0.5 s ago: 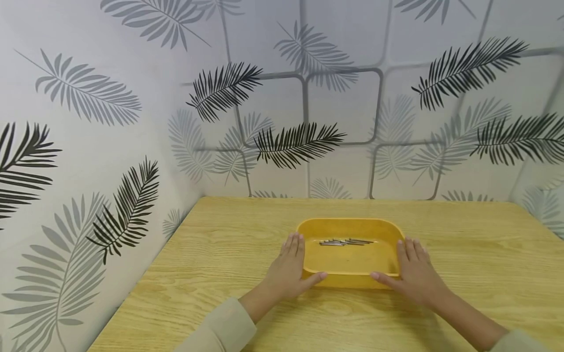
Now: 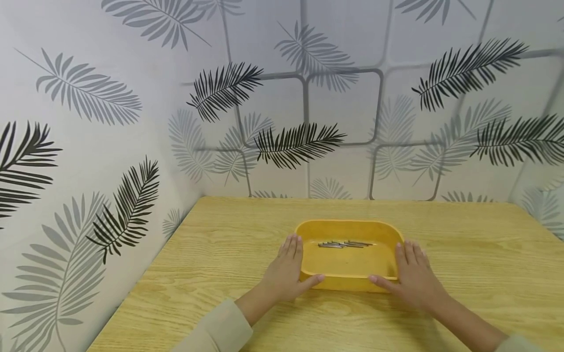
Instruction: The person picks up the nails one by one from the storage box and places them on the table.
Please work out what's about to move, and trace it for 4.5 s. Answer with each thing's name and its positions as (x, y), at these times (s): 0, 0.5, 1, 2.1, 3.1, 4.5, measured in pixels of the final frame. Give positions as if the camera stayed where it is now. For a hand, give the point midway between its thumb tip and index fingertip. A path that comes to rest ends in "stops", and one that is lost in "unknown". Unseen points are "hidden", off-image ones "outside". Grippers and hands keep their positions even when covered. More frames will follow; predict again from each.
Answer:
right hand: (378, 254) (377, 255) (377, 255) (373, 263) (371, 263) (358, 247)

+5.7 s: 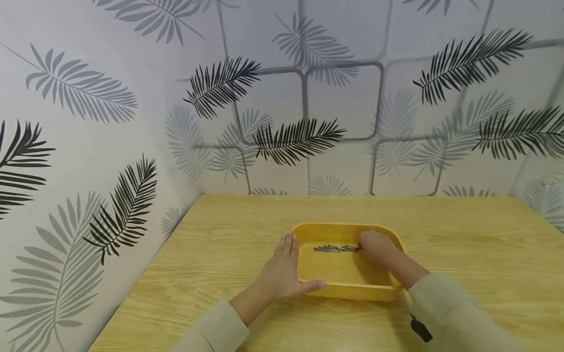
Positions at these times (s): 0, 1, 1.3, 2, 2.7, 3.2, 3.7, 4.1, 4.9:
metal nail: hidden hidden hidden (354, 241) (362, 226) (373, 223) (381, 218) (389, 219) (404, 224)
right hand: (358, 244) (357, 245) (356, 245) (360, 242) (363, 233) (373, 229) (379, 225) (386, 225) (399, 230)

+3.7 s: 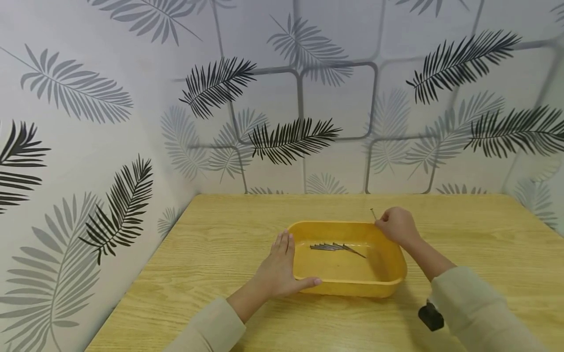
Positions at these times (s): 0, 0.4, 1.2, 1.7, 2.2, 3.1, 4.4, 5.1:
metal nail: (375, 216) (383, 217) (398, 222) (404, 225) (406, 229) (412, 236) (416, 245) (415, 246)
right hand: (373, 223) (380, 223) (393, 228) (398, 230) (401, 236) (407, 242) (411, 245) (411, 246)

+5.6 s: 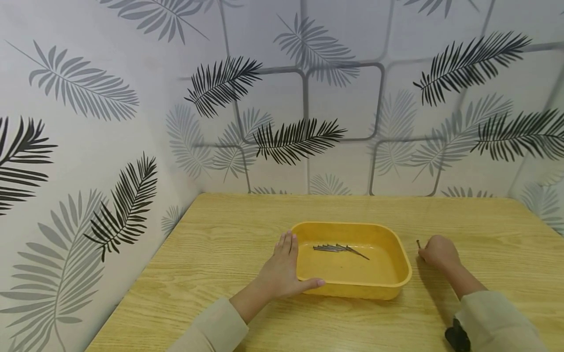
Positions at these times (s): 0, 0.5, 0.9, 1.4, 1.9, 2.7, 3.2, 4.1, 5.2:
right hand: (417, 250) (416, 248) (419, 246) (417, 239) (408, 231) (386, 220) (370, 222) (353, 244) (358, 249)

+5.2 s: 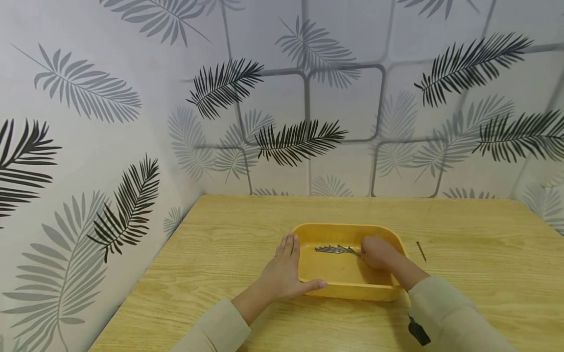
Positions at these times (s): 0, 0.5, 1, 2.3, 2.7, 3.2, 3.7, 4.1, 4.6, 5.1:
metal nail: (359, 254) (360, 255) (361, 254) (360, 239) (360, 235) (365, 228) (372, 221) (379, 218) (384, 216) (392, 217)
right hand: (360, 250) (360, 249) (362, 250) (365, 240) (366, 237) (367, 233) (371, 226) (376, 223) (382, 222) (388, 222)

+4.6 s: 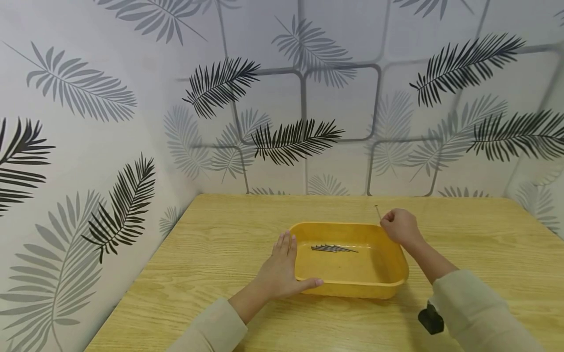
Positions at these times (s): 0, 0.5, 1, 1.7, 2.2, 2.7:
metal nail: (380, 215) (387, 216) (396, 218) (405, 221) (412, 225) (420, 227)
right hand: (377, 220) (384, 221) (392, 223) (401, 227) (408, 231) (417, 235)

